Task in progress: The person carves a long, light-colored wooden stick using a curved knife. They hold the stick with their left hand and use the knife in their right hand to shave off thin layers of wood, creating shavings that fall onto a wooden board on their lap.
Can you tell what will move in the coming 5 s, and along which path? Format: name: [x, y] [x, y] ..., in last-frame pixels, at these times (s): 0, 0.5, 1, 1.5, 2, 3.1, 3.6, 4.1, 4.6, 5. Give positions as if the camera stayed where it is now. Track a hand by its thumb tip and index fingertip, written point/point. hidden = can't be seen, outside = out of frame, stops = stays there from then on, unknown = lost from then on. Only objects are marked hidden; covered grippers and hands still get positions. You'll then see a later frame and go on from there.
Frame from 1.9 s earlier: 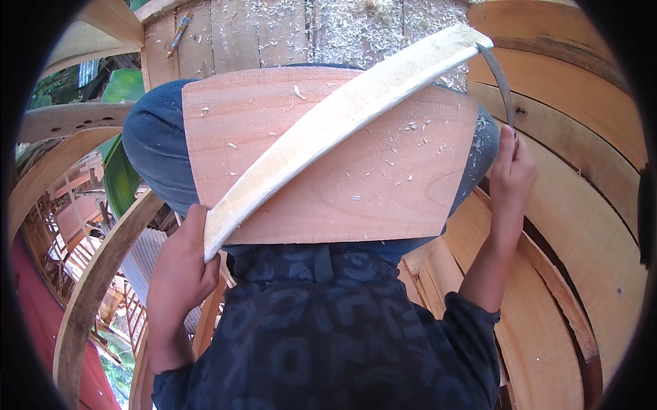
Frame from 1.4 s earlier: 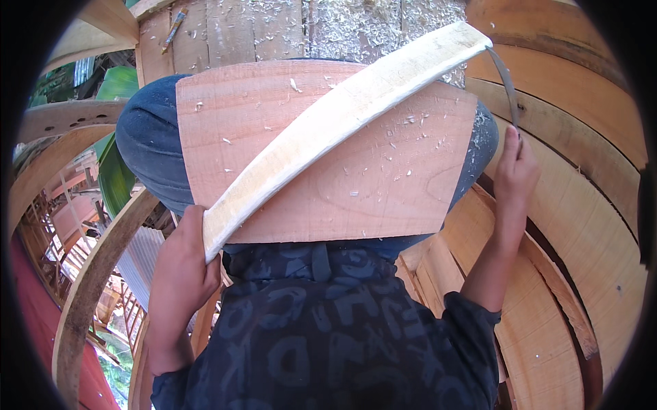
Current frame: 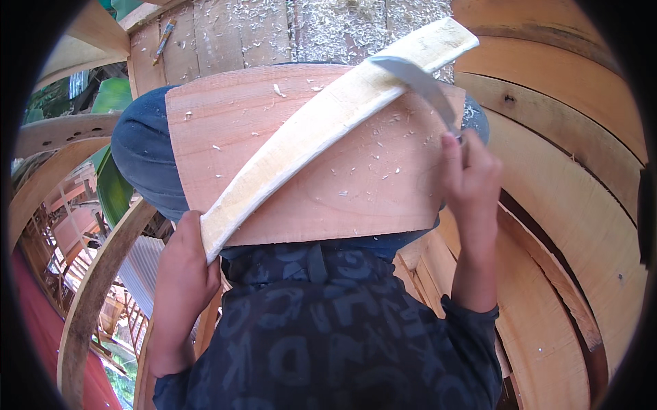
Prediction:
long pale wooden stick: [320, 121] [314, 117] [307, 122] [309, 127] [304, 128] [305, 129] [306, 127] [304, 124] [304, 118] [305, 114]
curved knife: [433, 94] [411, 108] [405, 109] [348, 149] [376, 136] [511, 86] [399, 110] [391, 107] [401, 105] [433, 92]
left hand: [209, 253]/[202, 220] [218, 231]/[182, 209] [198, 210]/[190, 232] [211, 210]/[209, 224] [217, 207]/[210, 226] [209, 206]/[210, 228] [206, 201]/[204, 231] [202, 198]/[199, 230] [198, 199]/[196, 231] [197, 197]/[194, 228]
right hand: [441, 134]/[458, 158] [417, 145]/[439, 171] [414, 146]/[435, 165] [372, 178]/[407, 187] [400, 163]/[427, 175] [496, 127]/[500, 153] [408, 147]/[439, 166] [397, 151]/[429, 173] [397, 156]/[428, 177] [417, 138]/[447, 165]

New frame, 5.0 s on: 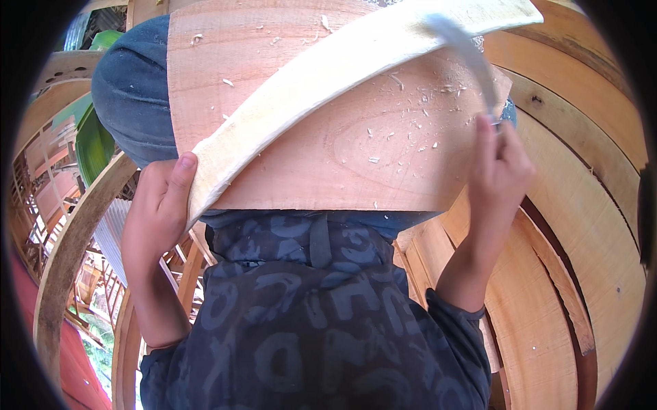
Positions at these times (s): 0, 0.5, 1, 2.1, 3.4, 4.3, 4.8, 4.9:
curved knife: [479, 72] [382, 90] [425, 85] [560, 101] [431, 79] [430, 85] [452, 85] [451, 84]
left hand: [187, 149]/[178, 188] [178, 148]/[176, 189] [190, 144]/[185, 191] [189, 144]/[181, 190] [187, 148]/[178, 190] [193, 158]/[186, 189] [201, 154]/[190, 191] [204, 155]/[191, 191]
right hand: [457, 114]/[479, 148] [400, 136]/[436, 158] [446, 120]/[469, 149] [544, 140]/[534, 164] [441, 117]/[472, 140] [432, 134]/[458, 156] [451, 128]/[475, 154] [451, 128]/[473, 153]

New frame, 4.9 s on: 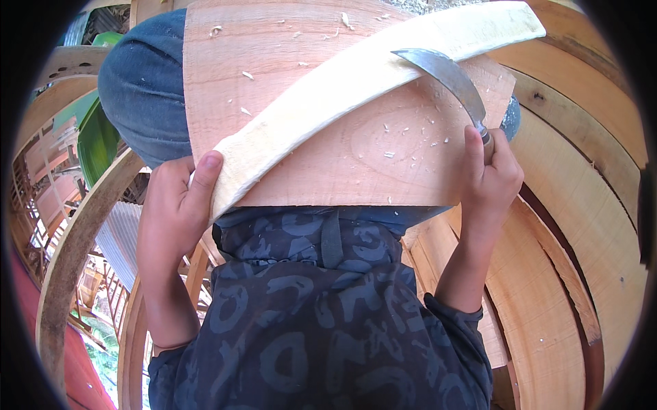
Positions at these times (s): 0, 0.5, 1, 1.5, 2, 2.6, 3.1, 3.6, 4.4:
long pale wooden stick: [352, 75] [355, 89] [353, 84] [348, 66] [344, 61] [335, 56] [338, 57] [341, 54] [348, 57]
curved knife: [460, 83] [470, 97] [506, 101] [457, 85] [391, 105] [435, 81] [448, 76] [413, 89] [516, 74]
left hand: [219, 149]/[202, 187] [228, 154]/[208, 180] [225, 148]/[197, 177] [208, 139]/[190, 185] [205, 139]/[190, 186] [202, 145]/[192, 175] [203, 136]/[190, 178] [201, 130]/[190, 181] [202, 131]/[190, 180]
right hand: [461, 126]/[481, 150] [468, 137]/[481, 165] [484, 137]/[492, 167] [455, 132]/[471, 149] [417, 145]/[441, 146] [437, 138]/[453, 110] [443, 140]/[456, 114] [442, 146]/[454, 121] [495, 123]/[506, 108]

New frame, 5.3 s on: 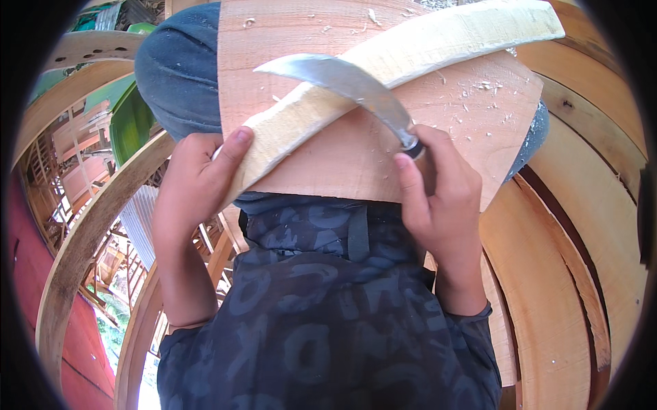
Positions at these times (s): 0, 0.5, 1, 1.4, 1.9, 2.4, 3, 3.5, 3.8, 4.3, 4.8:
long pale wooden stick: [378, 64] [365, 61] [365, 67] [368, 72] [370, 79] [375, 86] [372, 88] [378, 87] stops
curved knife: [370, 92] [402, 104] [378, 136] [472, 95] [392, 130] [528, 93] [516, 79] [415, 129] [427, 126] [410, 131] [452, 122]
left hand: [246, 128]/[231, 168] [230, 171]/[229, 193] [237, 168]/[237, 201] [239, 167]/[235, 199] [244, 173]/[239, 201] [247, 174]/[242, 198] [249, 176]/[242, 200] [251, 177]/[239, 200] stops
right hand: [399, 155]/[410, 131] [423, 157]/[439, 146] [407, 169]/[426, 158] [479, 146]/[493, 138] [419, 163]/[441, 150] [521, 144]/[530, 139] [513, 133]/[523, 130] [440, 164]/[461, 153] [448, 161]/[469, 151] [439, 168]/[457, 157] [472, 165]/[486, 157]

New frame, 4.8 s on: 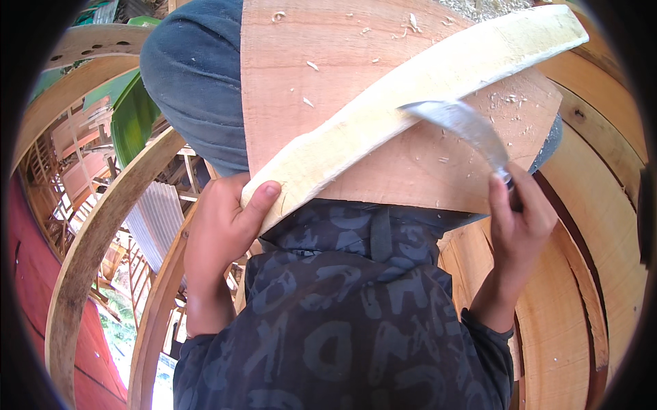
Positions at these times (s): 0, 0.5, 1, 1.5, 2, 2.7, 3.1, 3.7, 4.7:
long pale wooden stick: [407, 90] [402, 88] [401, 93] [396, 91] [397, 91] [395, 88] [394, 88] [391, 83] [403, 78]
curved knife: [474, 129] [434, 135] [479, 113] [485, 104] [487, 104] [488, 98] [446, 127] [514, 94] [444, 112]
left hand: [275, 181]/[259, 200] [272, 180]/[259, 199] [275, 182]/[256, 199] [276, 183]/[257, 200] [276, 182]/[256, 198] [274, 180]/[256, 198] [273, 177]/[254, 195] [262, 176]/[256, 206] [303, 169]/[288, 188]
right hand: [491, 173]/[505, 166] [473, 169]/[486, 156] [495, 157]/[509, 147] [500, 149]/[510, 146] [498, 150]/[508, 148] [490, 149]/[506, 146] [485, 159]/[497, 150] [526, 139]/[526, 142] [454, 151]/[479, 164]

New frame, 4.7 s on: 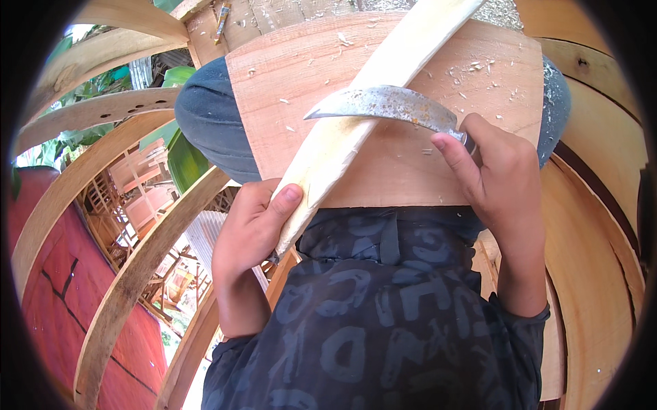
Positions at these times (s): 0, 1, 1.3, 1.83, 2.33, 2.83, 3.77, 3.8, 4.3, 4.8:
long pale wooden stick: [376, 87] [390, 89] [394, 89] [396, 82] [396, 82] [397, 85] [403, 93] [404, 90] [410, 91] [406, 96]
curved knife: [413, 107] [476, 83] [450, 88] [453, 79] [456, 67] [483, 38] [500, 41] [502, 38] [437, 119] [534, 33]
left hand: [298, 181]/[302, 201] [323, 176]/[323, 202] [330, 176]/[327, 201] [328, 174]/[326, 202] [331, 172]/[327, 200] [334, 167]/[327, 196] [339, 171]/[332, 195] [339, 171]/[331, 196] [336, 171]/[330, 194] [338, 174]/[333, 198]
right hand: [430, 140]/[469, 148] [477, 108]/[521, 131] [453, 113]/[508, 128] [454, 106]/[513, 128] [468, 86]/[517, 112] [476, 76]/[521, 107] [489, 85]/[525, 104] [503, 69]/[534, 96] [452, 133]/[494, 135] [532, 64]/[546, 105]

